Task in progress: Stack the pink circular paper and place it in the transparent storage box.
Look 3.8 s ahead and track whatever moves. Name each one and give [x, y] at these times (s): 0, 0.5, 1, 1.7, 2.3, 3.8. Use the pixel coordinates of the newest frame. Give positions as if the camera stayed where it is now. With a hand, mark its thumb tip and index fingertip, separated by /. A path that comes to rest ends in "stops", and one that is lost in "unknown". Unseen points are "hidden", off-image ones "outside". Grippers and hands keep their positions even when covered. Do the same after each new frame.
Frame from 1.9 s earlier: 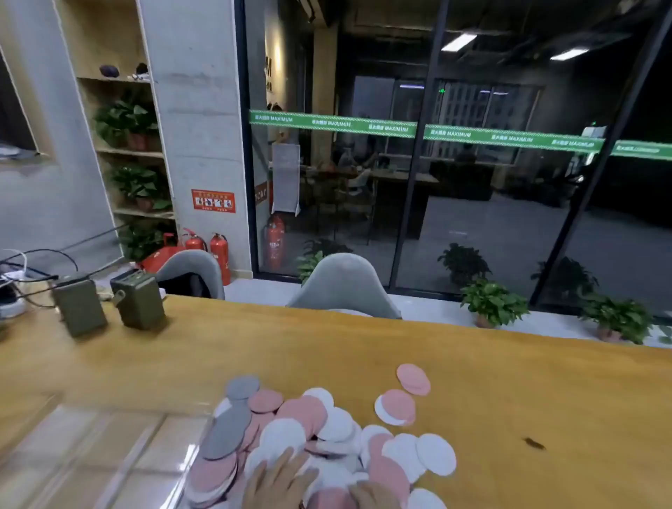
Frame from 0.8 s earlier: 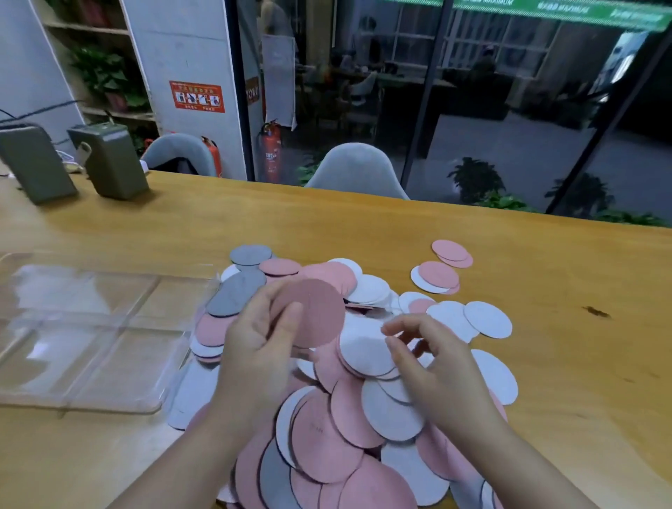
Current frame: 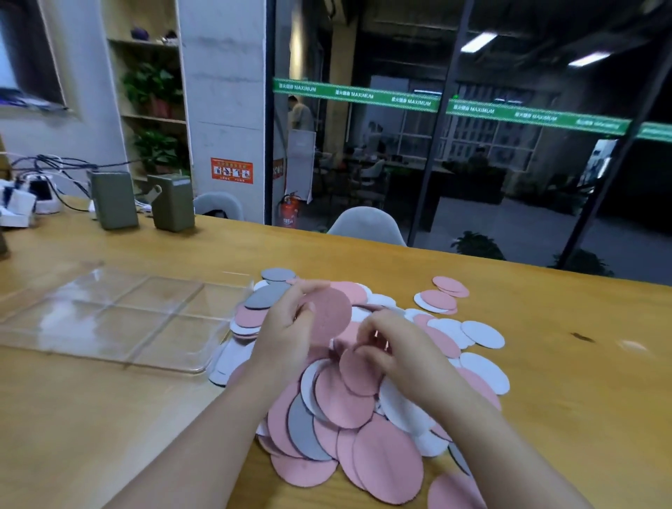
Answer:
stack of pink paper circles: [323, 313] [327, 322] [315, 314] [337, 320] [322, 324] [348, 347]
pink paper circle: [360, 369] [359, 347] [359, 351] [346, 332] hidden hidden
pink paper circle: [343, 397] [343, 397] [343, 397] [343, 397] [351, 427] hidden
pink paper circle: [387, 460] [387, 460] [387, 460] [387, 460] [387, 460] [396, 479]
left hand: [306, 303]/[335, 283] [320, 315]/[341, 285] [306, 304]/[328, 284] [341, 314]/[350, 294] [318, 318]/[336, 298] [350, 349]/[379, 332]
right hand: [361, 347]/[360, 347] [365, 333]/[365, 315] [337, 375]/[358, 339] [364, 326]/[362, 330] [340, 446]/[343, 387] [369, 474]/[380, 427]

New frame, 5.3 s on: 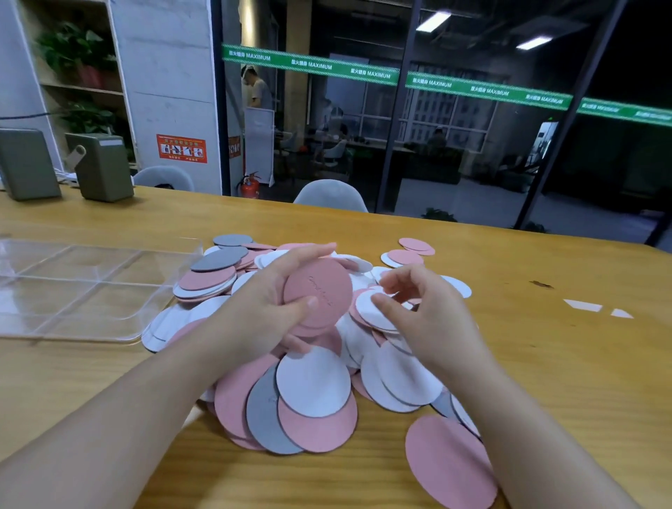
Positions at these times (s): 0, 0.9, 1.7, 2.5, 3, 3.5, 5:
stack of pink paper circles: [317, 295] [301, 288] [307, 291] [260, 276] [260, 272] [283, 284] [275, 274]
pink paper circle: hidden hidden hidden [292, 331] [310, 322] [292, 288] hidden
left hand: [318, 294]/[341, 242] [287, 299]/[328, 259] [322, 286]/[332, 252] [242, 266]/[275, 242] [243, 264]/[273, 236] [290, 272]/[303, 248] [274, 253]/[288, 213]
right hand: [373, 293]/[378, 285] [333, 333]/[336, 277] [302, 312]/[325, 250] [291, 334]/[322, 313] [328, 309]/[323, 302] [318, 297]/[309, 285] [290, 299]/[280, 257]

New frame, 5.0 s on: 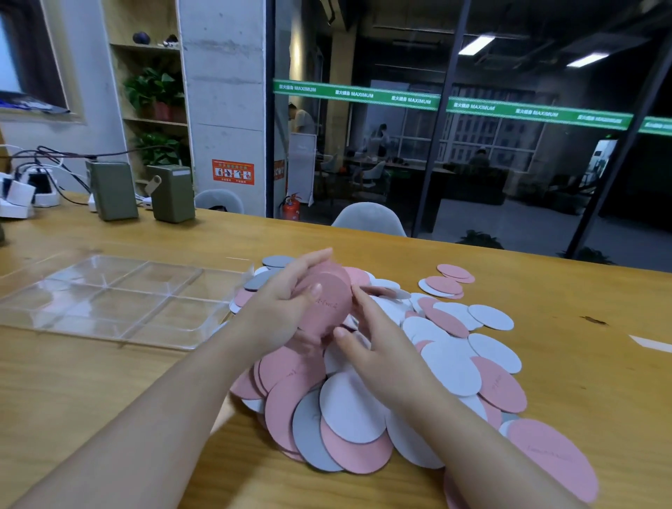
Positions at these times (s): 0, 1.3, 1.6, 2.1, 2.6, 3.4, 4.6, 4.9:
stack of pink paper circles: [321, 299] [273, 313] [260, 308] [228, 296] [233, 303] [266, 322] [278, 334] [287, 335]
pink paper circle: hidden [202, 404] [202, 404] [179, 419] [216, 384] [250, 328] hidden hidden
left hand: [321, 279]/[335, 245] [275, 300]/[278, 273] [259, 296]/[271, 265] [226, 286]/[237, 263] [231, 288]/[245, 270] [266, 316]/[281, 288] [284, 325]/[295, 296] [282, 322]/[296, 293]
right hand: [333, 323]/[326, 284] [306, 310]/[302, 316] [295, 314]/[291, 300] [195, 414]/[222, 353] [255, 360]/[257, 351] [278, 384]/[310, 367] [317, 323]/[322, 323] [338, 370]/[347, 375]

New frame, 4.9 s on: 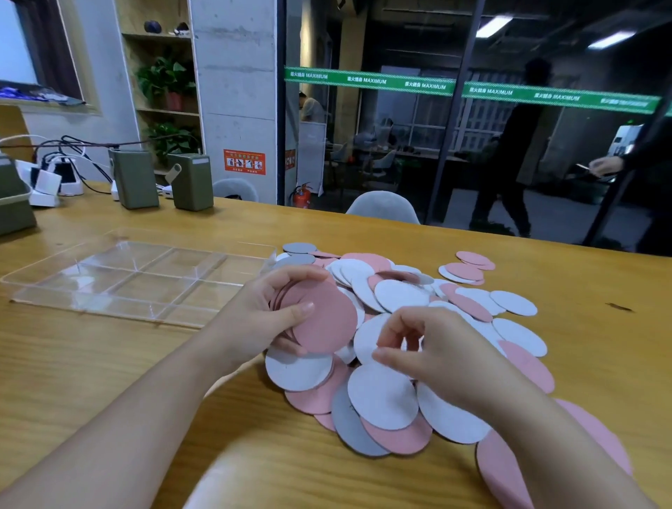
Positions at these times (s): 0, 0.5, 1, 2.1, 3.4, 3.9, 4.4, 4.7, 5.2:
stack of pink paper circles: [319, 316] [348, 335] [406, 321] [460, 339] [471, 367] [474, 371] [472, 365] [465, 346] [450, 336]
pink paper circle: [398, 434] [394, 431] [439, 355] hidden hidden hidden hidden hidden hidden
pink paper circle: [590, 436] [590, 436] [590, 436] [590, 436] [532, 471] [555, 466] [477, 366] hidden hidden
pink paper circle: [506, 470] [506, 470] [506, 470] [506, 470] [506, 470] outside hidden hidden hidden
pink paper circle: [527, 366] [527, 366] [527, 366] [527, 366] [527, 366] [527, 366] [522, 366] [519, 366] [545, 360]
left hand: [314, 303]/[329, 275] [339, 316]/[361, 296] [390, 307]/[428, 293] [464, 322]/[483, 293] [472, 350]/[503, 335] [474, 352]/[506, 338] [476, 353]/[500, 320] [461, 331]/[491, 305] [444, 327]/[467, 302]
right hand: [371, 350]/[381, 354] [392, 436]/[403, 431] [468, 337]/[467, 360] [495, 334]/[505, 351] outside/[499, 424] [534, 487]/[555, 451] [481, 358]/[506, 345] [510, 369]/[518, 341] [558, 337]/[555, 341]

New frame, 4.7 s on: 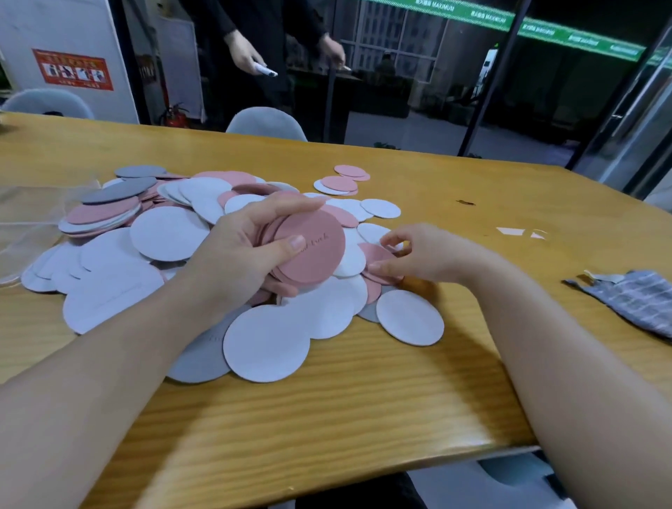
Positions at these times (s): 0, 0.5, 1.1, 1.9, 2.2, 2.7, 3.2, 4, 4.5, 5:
stack of pink paper circles: [307, 247] [294, 241] [284, 222] [165, 173] [165, 172] [178, 173] [248, 162] [263, 176] stops
pink paper circle: [376, 262] [393, 251] [292, 218] hidden hidden hidden hidden hidden hidden hidden
pink paper circle: hidden [257, 185] [257, 185] [248, 187] [228, 166] [183, 170] hidden hidden hidden hidden
pink paper circle: [352, 171] [352, 171] [352, 171] [352, 171] [352, 171] [352, 171] [348, 169] [350, 177] [341, 186] [343, 181]
pink paper circle: [339, 183] [339, 183] [339, 183] [339, 183] [339, 183] [339, 183] [339, 183] [339, 183] [333, 182] [319, 183]
left hand: [306, 234]/[324, 197] [292, 233]/[307, 200] [282, 223]/[291, 174] [155, 177]/[152, 126] [159, 175]/[156, 125] [182, 172]/[174, 119] [245, 160]/[250, 121] [257, 177]/[264, 142] stops
right hand: [366, 266]/[378, 240] [405, 229]/[401, 233] [318, 220]/[326, 220] [238, 178]/[240, 181] [232, 150]/[233, 154] [209, 170]/[211, 167] [347, 163]/[345, 164] [368, 179]/[350, 163] [341, 177]/[351, 190] [359, 169]/[357, 173]

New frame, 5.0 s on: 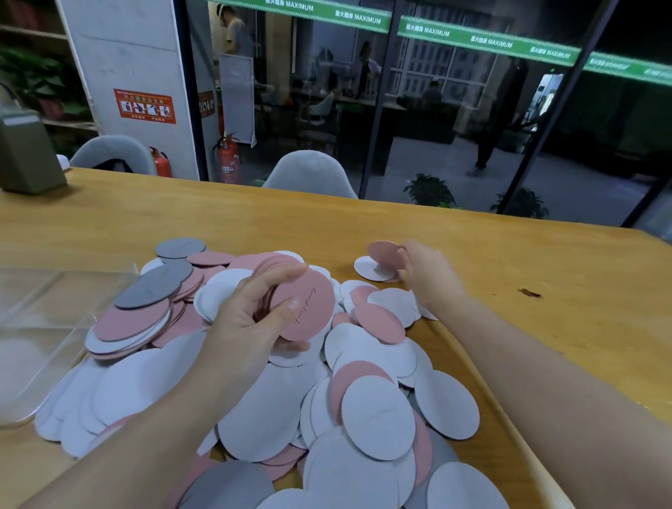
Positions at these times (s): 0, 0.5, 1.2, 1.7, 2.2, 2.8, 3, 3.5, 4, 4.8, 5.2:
stack of pink paper circles: [299, 302] [294, 304] [308, 316] [308, 319] [316, 320] [315, 319] [315, 319] [313, 317] [314, 318] [320, 319] [320, 319]
pink paper circle: [386, 254] [350, 296] [317, 317] hidden hidden hidden hidden hidden hidden hidden hidden
pink paper circle: [362, 281] [336, 313] hidden hidden hidden hidden hidden hidden hidden hidden hidden
pink paper circle: [379, 322] [379, 322] [380, 321] [384, 304] [325, 324] hidden hidden hidden hidden hidden hidden
pink paper circle: [364, 295] [364, 295] [364, 295] hidden hidden [364, 298] [360, 278] [371, 287] [383, 289] [329, 318] [328, 318]
pink paper circle: [354, 381] [354, 381] [354, 381] [354, 381] [354, 381] [354, 381] [354, 381] [354, 381] [354, 381] [350, 385] [341, 399]
left hand: [296, 296]/[305, 268] [301, 292]/[312, 266] [311, 314]/[325, 278] [314, 318]/[320, 281] [320, 318]/[325, 279] [321, 316]/[322, 279] [315, 313]/[321, 278] [313, 309]/[316, 273] [313, 310]/[315, 272] [319, 318]/[321, 277] [322, 319]/[323, 277]
right hand: [407, 256]/[404, 258] [378, 283]/[368, 300] [372, 321]/[370, 303] [415, 282]/[399, 289] [362, 298]/[356, 308] [358, 304]/[374, 304] [353, 281]/[369, 302] [375, 273]/[371, 267] [404, 271]/[392, 273] [350, 382]/[360, 357] [349, 376]/[356, 375]

